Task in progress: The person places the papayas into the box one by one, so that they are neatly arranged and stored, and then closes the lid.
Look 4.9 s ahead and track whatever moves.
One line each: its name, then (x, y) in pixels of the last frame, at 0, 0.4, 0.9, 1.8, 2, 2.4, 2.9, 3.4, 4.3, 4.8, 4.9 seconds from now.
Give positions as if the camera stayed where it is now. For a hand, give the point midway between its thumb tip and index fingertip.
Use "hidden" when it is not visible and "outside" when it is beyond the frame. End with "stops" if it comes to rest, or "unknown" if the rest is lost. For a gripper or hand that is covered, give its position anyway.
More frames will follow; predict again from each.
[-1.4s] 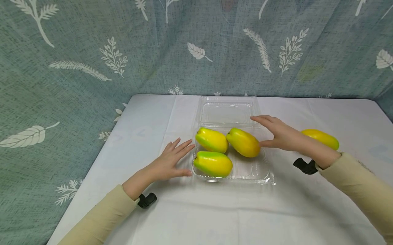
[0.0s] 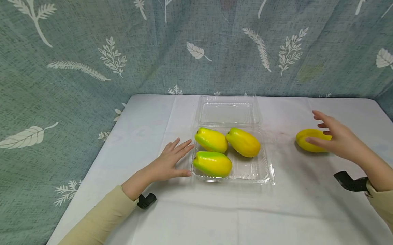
yellow-green papaya: (314, 140) (314, 140) (314, 140) (316, 140) (315, 140) (311, 140) (306, 136) (300, 134) (286, 133) (279, 135) (278, 135)
right hand: (300, 124) (310, 123) (318, 128) (318, 132) (316, 132) (310, 132) (300, 132) (297, 132) (284, 132) (275, 130) (274, 131)

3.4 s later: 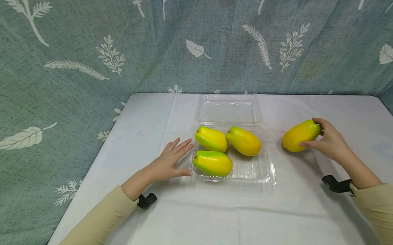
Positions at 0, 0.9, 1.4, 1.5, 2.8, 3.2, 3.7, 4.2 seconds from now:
yellow-green papaya: (302, 135) (288, 135) (281, 137) (280, 137) (281, 135) (277, 136) (269, 140) (262, 144)
right hand: (298, 130) (285, 131) (276, 129) (275, 129) (275, 128) (270, 128) (260, 132) (252, 136)

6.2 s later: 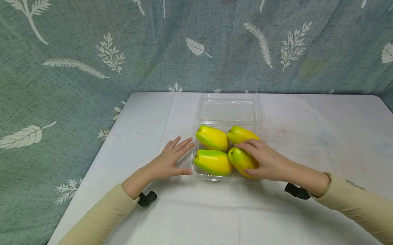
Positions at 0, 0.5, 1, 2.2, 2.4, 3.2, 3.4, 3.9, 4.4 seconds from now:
right hand: (232, 158) (234, 157) (233, 158) (248, 130) (253, 121) (255, 107) (255, 110) (256, 112) (254, 113)

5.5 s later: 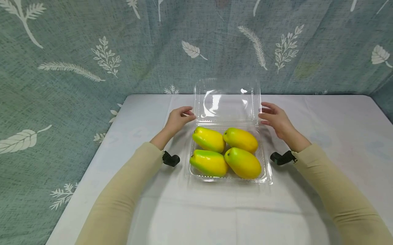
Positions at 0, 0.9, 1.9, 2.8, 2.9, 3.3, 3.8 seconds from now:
left hand: (187, 112) (184, 100) (178, 82) (171, 113) (171, 118) (172, 140) (179, 165)
right hand: (253, 108) (256, 94) (266, 82) (275, 119) (275, 124) (273, 144) (268, 168)

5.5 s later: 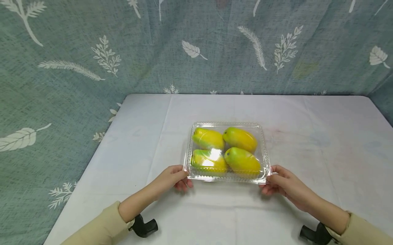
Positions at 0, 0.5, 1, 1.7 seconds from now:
clear plastic clamshell box: (228, 152) (228, 148) (227, 140) (227, 139)
left hand: (182, 177) (183, 173) (183, 160) (183, 159)
right hand: (257, 175) (258, 171) (255, 161) (256, 160)

